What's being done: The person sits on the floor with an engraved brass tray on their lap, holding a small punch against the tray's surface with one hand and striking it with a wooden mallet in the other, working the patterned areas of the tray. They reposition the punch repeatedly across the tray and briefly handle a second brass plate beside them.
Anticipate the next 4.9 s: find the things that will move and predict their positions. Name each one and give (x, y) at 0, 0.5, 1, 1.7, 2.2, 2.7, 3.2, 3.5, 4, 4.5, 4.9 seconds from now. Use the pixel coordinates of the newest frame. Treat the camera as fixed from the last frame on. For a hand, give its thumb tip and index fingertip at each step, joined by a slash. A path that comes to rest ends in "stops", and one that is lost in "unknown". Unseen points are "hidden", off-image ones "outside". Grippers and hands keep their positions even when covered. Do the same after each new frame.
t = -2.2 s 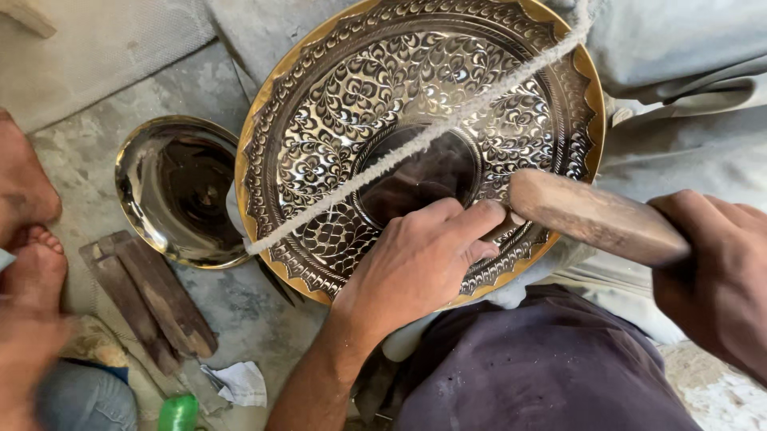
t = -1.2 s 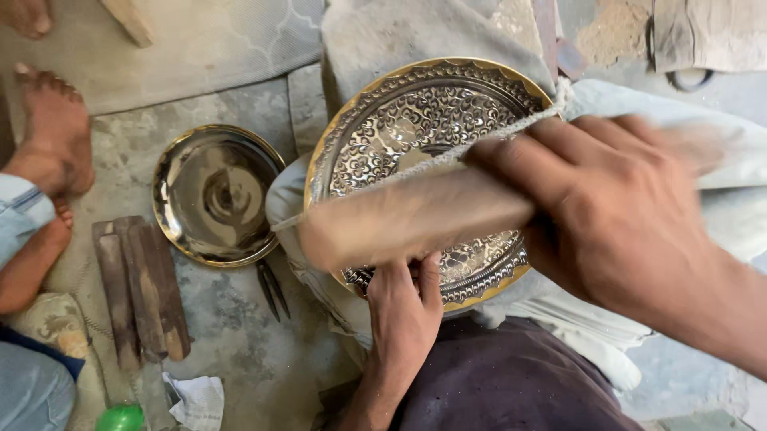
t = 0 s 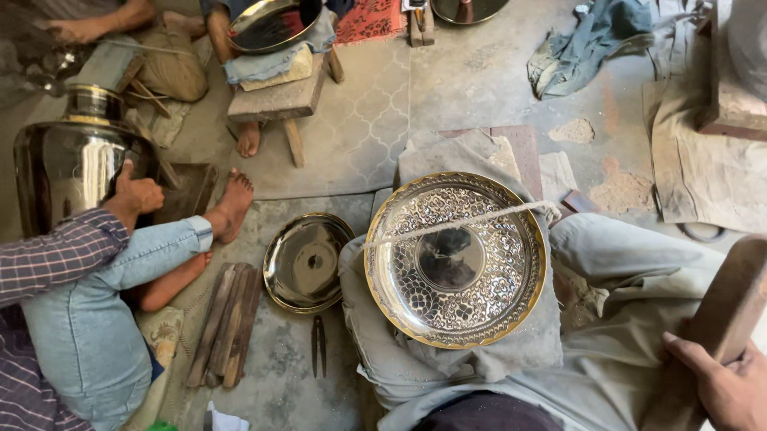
wooden mallet: (713, 335) (717, 307) (688, 290) (606, 141) (517, 160) (514, 154) (522, 177) (514, 165) (510, 179) (504, 168) (506, 151)
right hand: (673, 341)/(684, 334) (681, 305)/(692, 304) (656, 284)/(661, 291) (577, 187)/(607, 158) (548, 159)/(523, 138) (543, 168)/(525, 130) (553, 180)/(534, 153) (548, 172)/(530, 144) (547, 177)/(528, 151) (538, 171)/(521, 146) (531, 167)/(512, 139)

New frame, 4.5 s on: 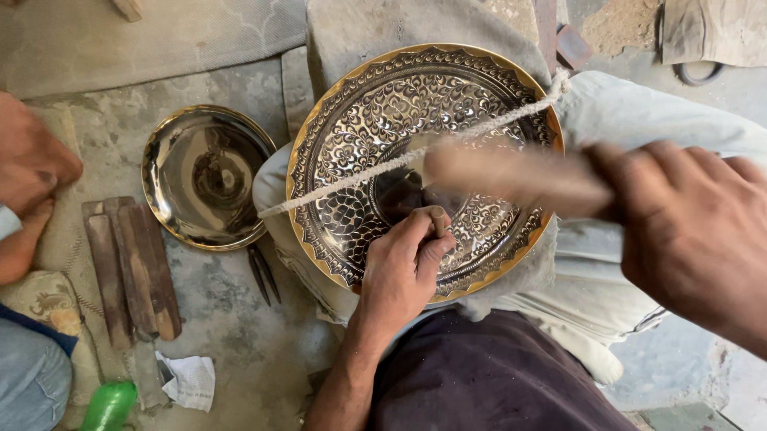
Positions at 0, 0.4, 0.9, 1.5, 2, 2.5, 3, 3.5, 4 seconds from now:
wooden mallet: (557, 182) (573, 160) (578, 175) (595, 137) (562, 167) (550, 165) (546, 174) (537, 182) (668, 203)
small metal punch: (439, 224) (435, 224) (441, 218) (441, 214) (441, 212) (439, 210) (438, 207) (432, 223) (480, 215)
left hand: (451, 235)/(441, 223) (454, 235)/(442, 223) (457, 227)/(445, 220) (456, 223)/(443, 215) (456, 221)/(446, 209) (451, 220)/(444, 206) (451, 216)/(444, 196) (451, 228)/(441, 219) (474, 234)/(485, 204)
right hand: (626, 203)/(598, 143) (623, 207)/(592, 141) (653, 196)/(613, 130) (633, 192)/(598, 127) (590, 188)/(576, 101) (606, 176)/(574, 125) (617, 179)/(579, 132) (616, 191)/(569, 136) (630, 267)/(678, 233)

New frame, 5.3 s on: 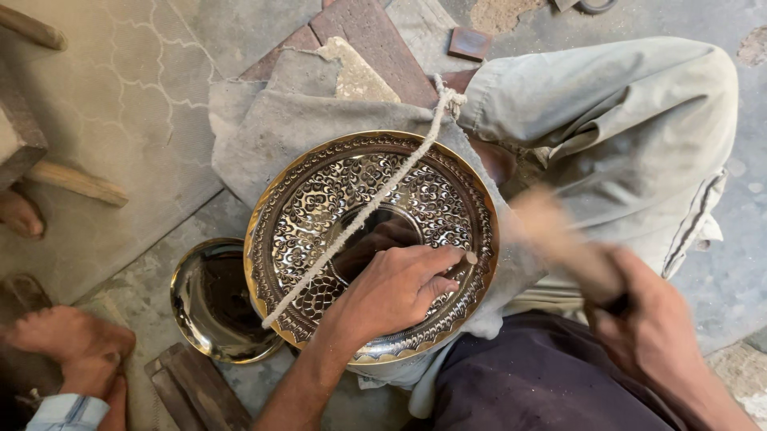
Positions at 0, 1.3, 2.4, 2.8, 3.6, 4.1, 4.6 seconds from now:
wooden mallet: (584, 261) (557, 277) (632, 224) (627, 262) (626, 228) (563, 272) (609, 251)
right hand: (585, 298)/(596, 259) (595, 319)/(590, 263) (625, 266)/(613, 260) (600, 301)/(611, 252) (589, 287)/(591, 251) (593, 296)/(590, 261) (595, 299)/(585, 265)

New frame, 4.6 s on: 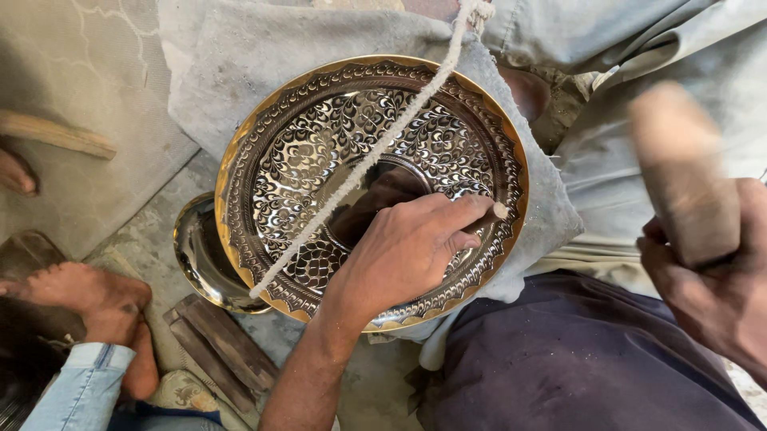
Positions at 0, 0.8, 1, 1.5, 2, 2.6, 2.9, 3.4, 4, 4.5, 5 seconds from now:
wooden mallet: (689, 186) outside (667, 246) (616, 32) outside outside outside (590, 40) outside (609, 53) (608, 47)
small metal punch: (494, 214) (259, 370) (252, 392) (278, 386) (384, 265) (436, 169) (432, 166) (428, 160) (428, 163) (437, 167) (388, 191)
engraved brass tray: (372, 194) (372, 194) (372, 194) (416, 176) (383, 156) stops
left hand: (471, 238)/(483, 210) (301, 360)/(278, 352) (283, 384)/(248, 371) (304, 382)/(267, 366) (422, 276)/(383, 248) (456, 195)/(432, 156) (449, 190)/(431, 153) (447, 180)/(427, 148) (443, 183)/(427, 151) (449, 189)/(432, 155) (414, 198)/(394, 186)
right hand: (657, 251)/(649, 206) (722, 259)/(728, 252) (620, 299)/(634, 247) (577, 149)/(619, 59) (664, 80)/outside (669, 62)/outside (658, 45)/outside (674, 51)/outside (723, 37)/(606, 6) (688, 62)/(599, 27) (678, 72)/(599, 28)

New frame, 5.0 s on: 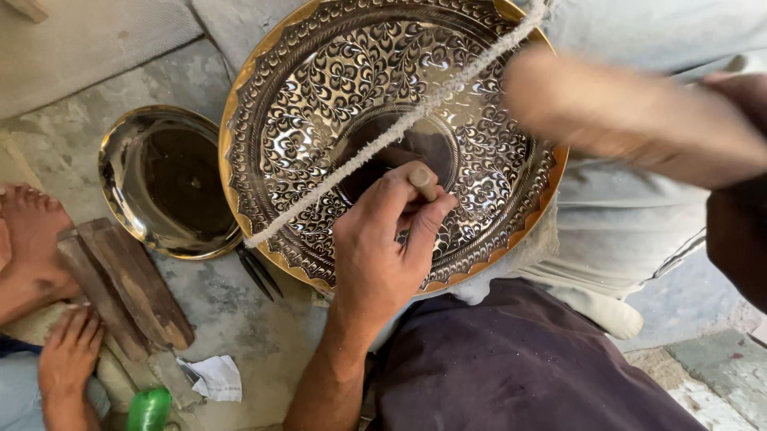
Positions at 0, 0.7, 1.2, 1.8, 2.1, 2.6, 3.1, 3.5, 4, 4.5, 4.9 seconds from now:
wooden mallet: (647, 123) (570, 135) (685, 81) (623, 107) (567, 160) (583, 136) (552, 121) (579, 113) (513, 148) (516, 128) (540, 132)
small metal punch: (424, 184) (438, 187) (436, 182) (434, 181) (429, 193) (379, 207) (391, 203) (388, 199) (386, 205) (381, 194) (383, 206)
left hand: (447, 197)/(432, 181) (456, 200)/(439, 178) (450, 198)/(437, 170) (446, 197)/(435, 171) (442, 202)/(432, 173) (407, 211)/(389, 206) (408, 209)/(393, 194) (410, 207)/(391, 195) (405, 207)/(386, 184) (401, 204)/(386, 189) (404, 217)/(387, 205)
right hand: (689, 162)/(649, 105) (688, 126)/(610, 86) (674, 134)/(602, 92) (644, 143)/(591, 98) (647, 160)/(600, 109) (698, 165)/(645, 85) (641, 155)/(585, 84) (618, 141)/(547, 102) (637, 141)/(563, 100) (628, 148)/(572, 84) (620, 162)/(554, 86)

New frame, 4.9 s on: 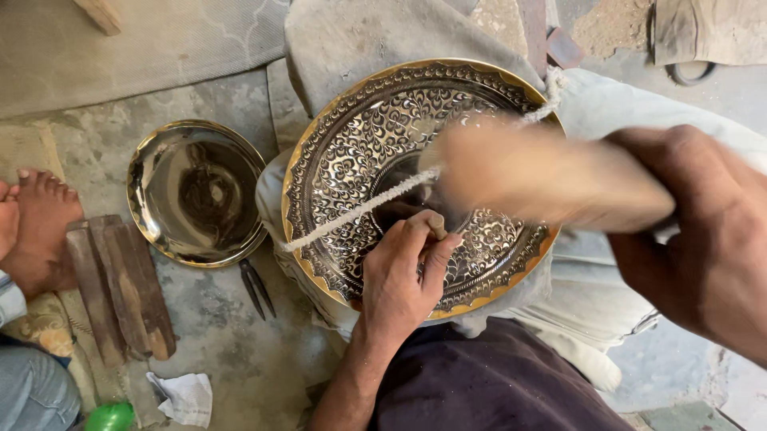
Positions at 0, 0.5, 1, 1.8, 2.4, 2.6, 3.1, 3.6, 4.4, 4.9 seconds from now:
wooden mallet: (575, 182) (537, 226) (501, 220) (500, 218) (489, 207) (507, 202) (493, 213) outside outside (595, 307)
small metal punch: (436, 226) hidden hidden hidden hidden hidden (404, 254) (270, 417) outside (290, 386)
left hand: (454, 236)/(439, 226) (432, 255)/(407, 230) (433, 253)/(417, 240) (428, 251)/(418, 235) (427, 246)/(413, 236) (428, 246)/(411, 234) (435, 256)/(417, 257) (312, 406)/(285, 402) (353, 427)/(325, 418) (327, 379)/(302, 374)
right hand: (629, 209)/(589, 152) (643, 243)/(597, 173) (578, 224)/(513, 170) (587, 216)/(531, 166) (572, 215)/(529, 148) (554, 207)/(524, 140) (545, 236)/(521, 134) (727, 292)/outside outside (527, 345)/(539, 291)

